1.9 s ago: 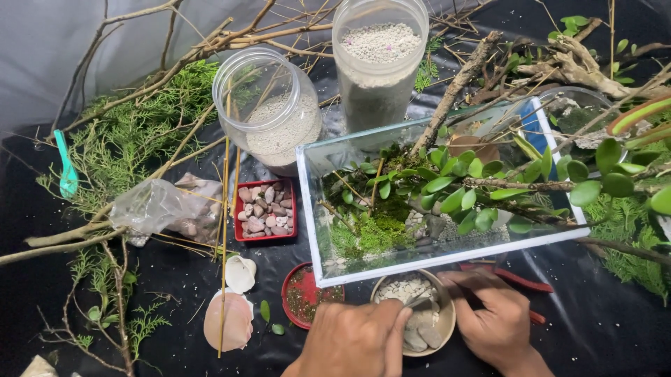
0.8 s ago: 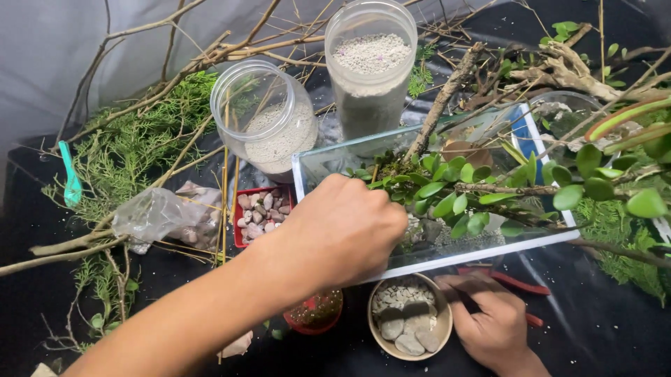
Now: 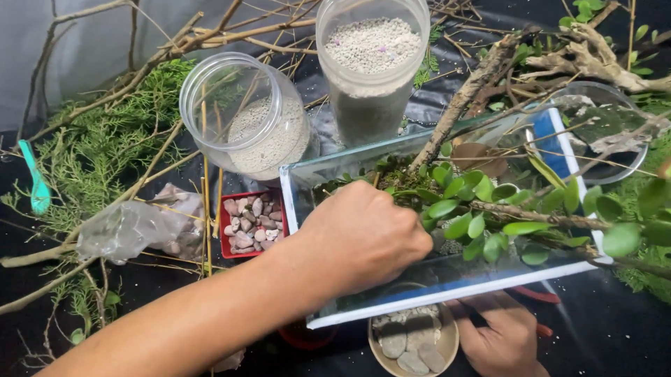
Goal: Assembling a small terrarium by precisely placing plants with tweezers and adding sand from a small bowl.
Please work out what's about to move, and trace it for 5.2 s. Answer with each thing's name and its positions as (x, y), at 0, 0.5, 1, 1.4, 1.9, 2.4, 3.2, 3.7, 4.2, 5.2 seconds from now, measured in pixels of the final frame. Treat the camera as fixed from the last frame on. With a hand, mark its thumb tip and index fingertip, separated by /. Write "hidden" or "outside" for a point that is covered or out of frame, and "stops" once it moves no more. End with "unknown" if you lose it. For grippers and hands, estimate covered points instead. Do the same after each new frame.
left hand: (414, 232)/(379, 248) (416, 236)/(390, 239) (421, 235)/(388, 240) (422, 234)/(383, 238) (427, 235)/(385, 237) (428, 236)/(385, 236) (418, 229)/(393, 233) (373, 259)/(363, 262) (383, 338)/(381, 345) (394, 338)/(378, 358)

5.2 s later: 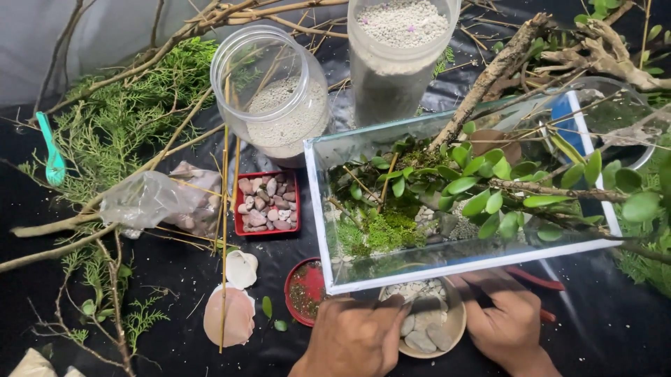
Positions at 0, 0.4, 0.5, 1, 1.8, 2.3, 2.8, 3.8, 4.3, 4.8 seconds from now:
metal tweezers: (409, 302) (407, 304) (407, 304) (407, 303) (394, 330) (382, 203) hidden hidden (427, 309) (423, 303)
left hand: (402, 313)/(385, 333) (400, 313)/(383, 335) (399, 312)/(381, 333) (398, 313)/(380, 333) (379, 323)/(381, 322) (344, 222)/(337, 240) (400, 208)/(379, 216) (384, 210)/(372, 230) (414, 322)/(404, 328) (419, 313)/(397, 333)

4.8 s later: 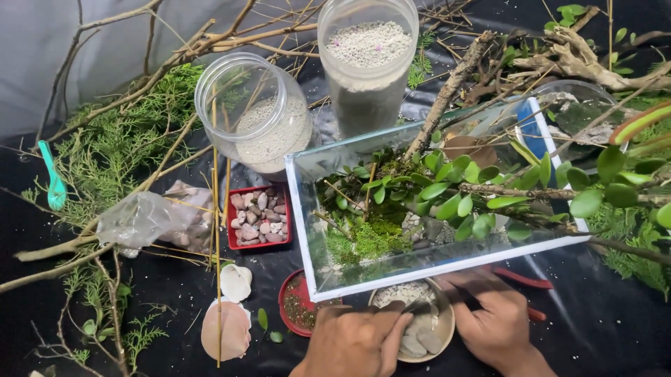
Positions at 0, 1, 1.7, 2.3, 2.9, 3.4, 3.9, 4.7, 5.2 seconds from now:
metal tweezers: (411, 307) (396, 342) (343, 207) hidden hidden hidden hidden hidden hidden
left hand: (407, 317)/(387, 338) (389, 343)/(383, 338) (332, 219)/(307, 250) (325, 209)/(325, 221) (369, 200)/(341, 215) (373, 191)/(353, 207) stops

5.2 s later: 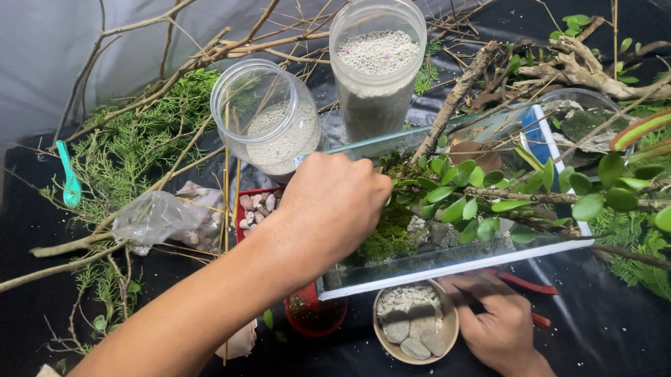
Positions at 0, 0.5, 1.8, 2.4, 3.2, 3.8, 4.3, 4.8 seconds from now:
left hand: (376, 192)/(360, 205) (376, 194)/(358, 209) (367, 196)/(356, 213) (366, 196)/(355, 213) (366, 195)/(356, 215) (369, 191)/(360, 206) (362, 194)/(355, 209) (360, 193)/(352, 211)

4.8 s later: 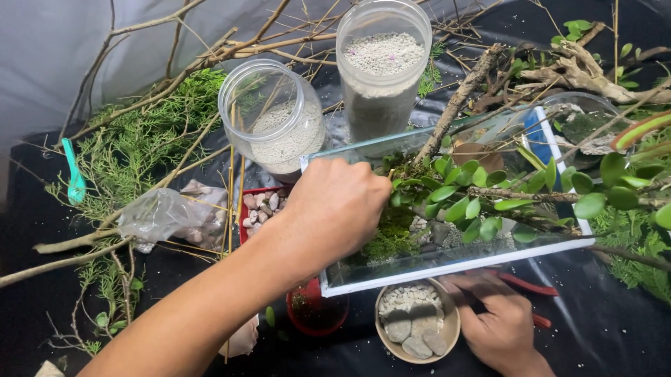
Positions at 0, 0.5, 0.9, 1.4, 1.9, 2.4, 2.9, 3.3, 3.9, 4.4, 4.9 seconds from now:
metal tweezers: hidden hidden hidden (413, 314) (394, 307) (396, 304) (393, 305) (396, 307) (405, 320) (354, 219) hidden
left hand: (364, 193)/(355, 210) (360, 196)/(353, 210) (337, 216)/(334, 233) (396, 332)/(395, 324) (387, 318)/(371, 327) (387, 310)/(371, 322) (384, 314)/(369, 324) (389, 313)/(371, 325) (389, 327)/(377, 341) (339, 230)/(325, 251) (333, 214)/(329, 224)

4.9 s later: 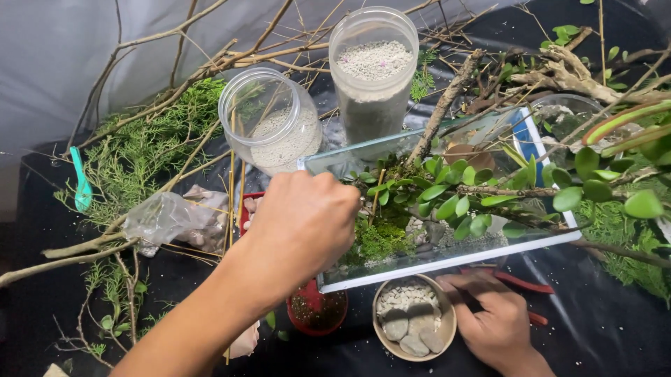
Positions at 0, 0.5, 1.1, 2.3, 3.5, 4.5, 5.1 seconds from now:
left hand: (330, 213)/(326, 222) (376, 202)/(358, 219) (367, 194)/(356, 213) (362, 194)/(353, 211) (369, 336)/(360, 320) (388, 317)/(371, 341) (383, 320)/(368, 339)

